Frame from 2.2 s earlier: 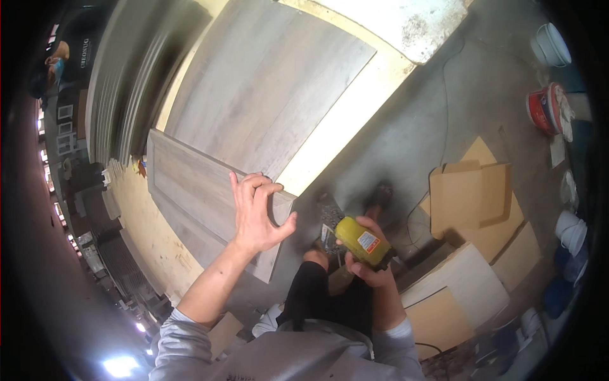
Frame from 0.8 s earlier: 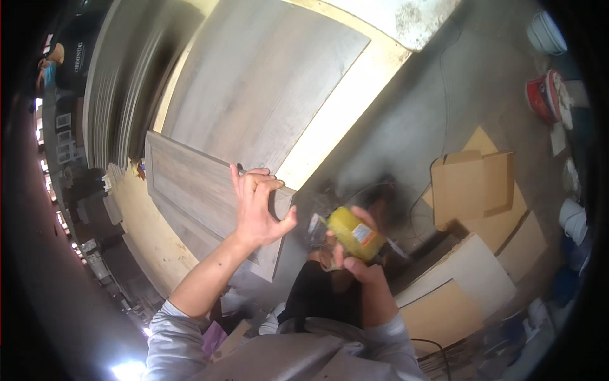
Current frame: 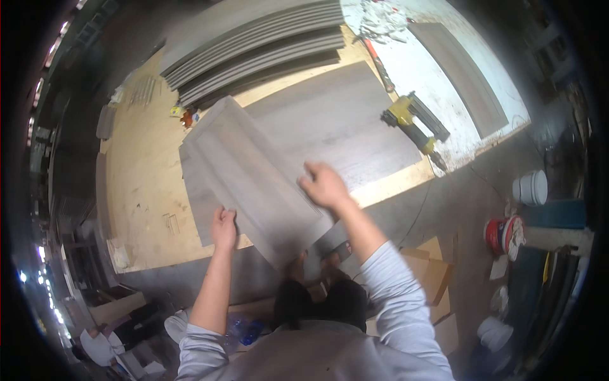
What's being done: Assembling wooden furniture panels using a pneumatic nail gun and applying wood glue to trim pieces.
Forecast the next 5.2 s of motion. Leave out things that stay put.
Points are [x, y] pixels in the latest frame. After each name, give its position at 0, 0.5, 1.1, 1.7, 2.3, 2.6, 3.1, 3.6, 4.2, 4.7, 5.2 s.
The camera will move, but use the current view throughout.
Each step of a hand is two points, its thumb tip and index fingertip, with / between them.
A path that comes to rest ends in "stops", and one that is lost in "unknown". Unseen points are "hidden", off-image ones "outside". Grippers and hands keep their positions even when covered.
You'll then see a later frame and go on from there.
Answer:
grey wood-grain framed cabinet door: [255, 181] [263, 192] [297, 198] [320, 191] [330, 189] [330, 188] [330, 190] [327, 185] [333, 188] [330, 188] [328, 182]
left hand: [232, 212]/[222, 208] [230, 190]/[220, 182] [264, 168]/[264, 152] [361, 191]/[370, 181] [364, 190]/[368, 184] [365, 190]/[368, 186] [363, 195]/[369, 185] [355, 208]/[370, 185] [360, 190]/[365, 181] [360, 190]/[365, 183] [351, 209]/[367, 181]
right hand: [309, 176]/[311, 160] [286, 244]/[289, 241] [336, 217]/[329, 229] [356, 208]/[367, 206] [353, 205]/[370, 204] [353, 206]/[370, 204] [362, 210]/[374, 206] [404, 130]/[408, 114] [352, 204]/[372, 204] [350, 204]/[369, 204] [409, 193]/[417, 187]

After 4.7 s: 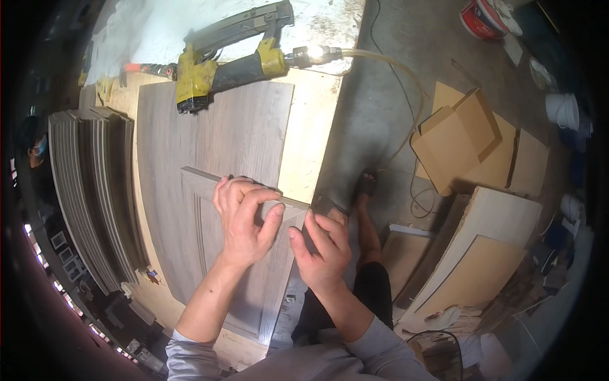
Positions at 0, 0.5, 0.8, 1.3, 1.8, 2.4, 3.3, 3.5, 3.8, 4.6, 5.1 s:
yellow pneumatic nail gun: [228, 63] [228, 63] [218, 62] [311, 133] [343, 257] [335, 254] [388, 241] [383, 246] [372, 253] [373, 222] [233, 120]
grey wood-grain framed cabinet door: [243, 262] [236, 256] [235, 255] [237, 264] [243, 268] [243, 271] [225, 299] [227, 299] [227, 297] [222, 293] [215, 292]
left hand: [281, 207]/[275, 195] [301, 230]/[274, 192] [302, 228]/[275, 192] [299, 238]/[273, 205] [295, 237]/[269, 206] [293, 234]/[266, 204] [297, 269]/[260, 252] [290, 261]/[254, 245] [289, 262]/[257, 246] [295, 263]/[263, 248] [293, 261]/[267, 246]
right hand: [292, 231]/[306, 213] [330, 156]/[330, 135] [229, 78]/[210, 67] [323, 183]/[358, 46] [349, 286]/[345, 230] [338, 282]/[337, 229] [396, 271]/[387, 219] [388, 277]/[380, 224] [376, 282]/[366, 230] [330, 272]/[316, 200] [291, 246]/[282, 226]

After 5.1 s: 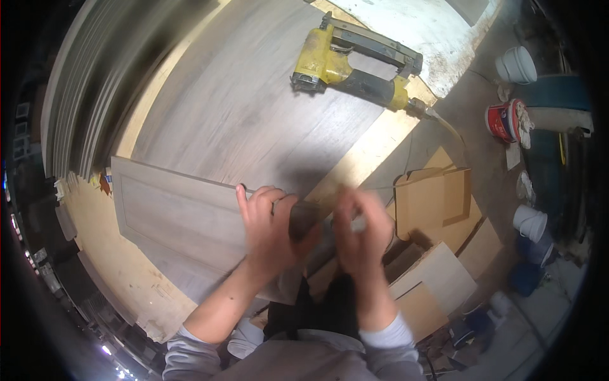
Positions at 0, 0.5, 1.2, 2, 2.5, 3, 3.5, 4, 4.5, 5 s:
yellow pneumatic nail gun: [350, 67] [350, 67] [350, 67] [452, 153] [355, 247] [351, 247] [364, 247] [391, 136] [321, 32] [321, 32]
grey wood-grain framed cabinet door: [200, 227] [209, 226] [212, 229] [206, 230] [223, 229] [222, 230] [220, 232] [197, 226] [214, 195] [227, 172]
left hand: [307, 224]/[294, 197] [286, 214]/[292, 199] [302, 226]/[294, 195] [302, 224]/[289, 197] [298, 232]/[285, 204] [296, 235]/[283, 206] [299, 232]/[286, 205] [291, 253]/[261, 233] [330, 247]/[328, 233] [165, 214]/[156, 212]
right hand: [333, 204]/[341, 180] [306, 232]/[319, 214] [339, 216]/[333, 198] [426, 174]/[458, 113] [358, 272]/[349, 224] [347, 273]/[342, 224] [360, 273]/[357, 223] [401, 168]/[383, 93] [311, 118]/[298, 77] [341, 101]/[353, 76]

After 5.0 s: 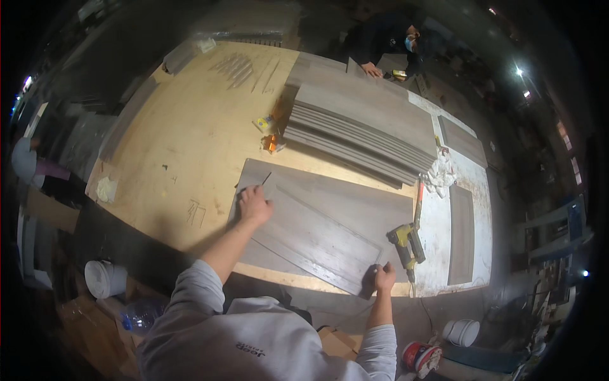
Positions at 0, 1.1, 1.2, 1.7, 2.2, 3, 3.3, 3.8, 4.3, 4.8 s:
yellow pneumatic nail gun: [406, 246] [406, 246] [406, 246] [406, 246] [407, 239] [403, 273] [400, 271] [398, 271] [395, 281] [395, 279]
grey wood-grain framed cabinet door: [314, 233] [304, 234] [304, 235] [299, 243] [293, 242] stops
left hand: [273, 204]/[265, 193] [238, 240]/[234, 226] [239, 251]/[236, 231] [234, 251]/[233, 232] [301, 273]/[308, 252] [362, 272]/[369, 259] stops
right hand: [378, 265]/[389, 261] [382, 266]/[385, 256] [374, 273]/[378, 260] [374, 273]/[376, 266] [396, 253]/[407, 237] [397, 276]/[398, 260] [393, 274]/[395, 259] [393, 272]/[394, 258] [389, 282]/[392, 268] [388, 281]/[392, 267]

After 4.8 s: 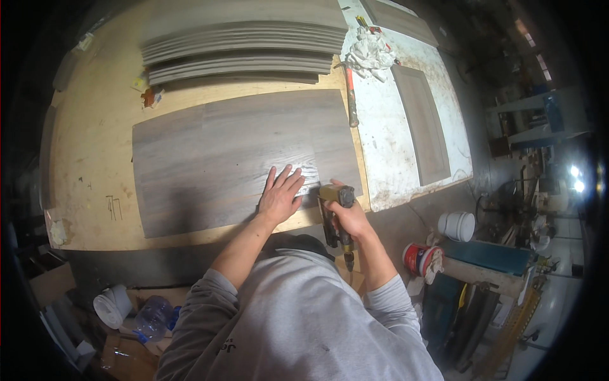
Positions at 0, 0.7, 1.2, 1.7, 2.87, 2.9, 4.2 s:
yellow pneumatic nail gun: [335, 202] [284, 230] [169, 227] [162, 222] [145, 212] [145, 212] [253, 234]
grey wood-grain framed cabinet door: [226, 185] [226, 185] [230, 172] [231, 161] [227, 161] [227, 161] [220, 177]
left hand: [300, 197]/[302, 178] [168, 228]/[158, 216] [162, 227]/[157, 218] [165, 226]/[161, 224] [164, 220]/[161, 221] [164, 220]/[161, 221] [154, 165]/[150, 169]
right hand: [329, 205]/[333, 183] [283, 245]/[279, 214] [177, 242]/[169, 214] [168, 234]/[162, 209] [152, 223]/[147, 204] [152, 223]/[147, 204] [253, 249]/[251, 219]

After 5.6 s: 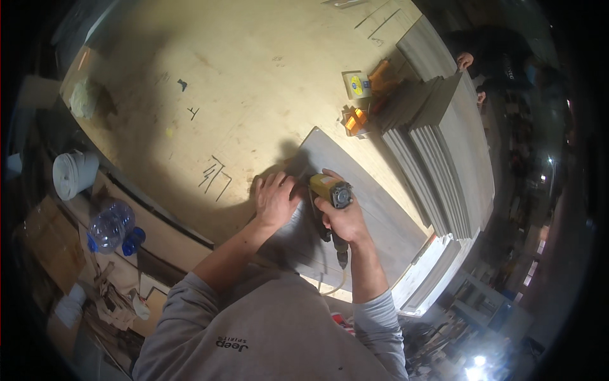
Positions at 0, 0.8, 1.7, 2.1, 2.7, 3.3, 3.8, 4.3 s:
yellow pneumatic nail gun: [330, 194] [339, 193] [370, 297] [404, 277] [412, 255] [407, 265] stops
left hand: [298, 192]/[294, 183] [300, 190]/[293, 184] [257, 243]/[268, 216] [227, 224]/[241, 203] [238, 234]/[251, 209] stops
right hand: [317, 202]/[324, 173] [327, 197]/[335, 172] [364, 299]/[376, 283] [401, 281]/[408, 266] [408, 260]/[412, 244] [407, 268]/[411, 252] [406, 265]/[409, 250] [404, 268]/[416, 259]

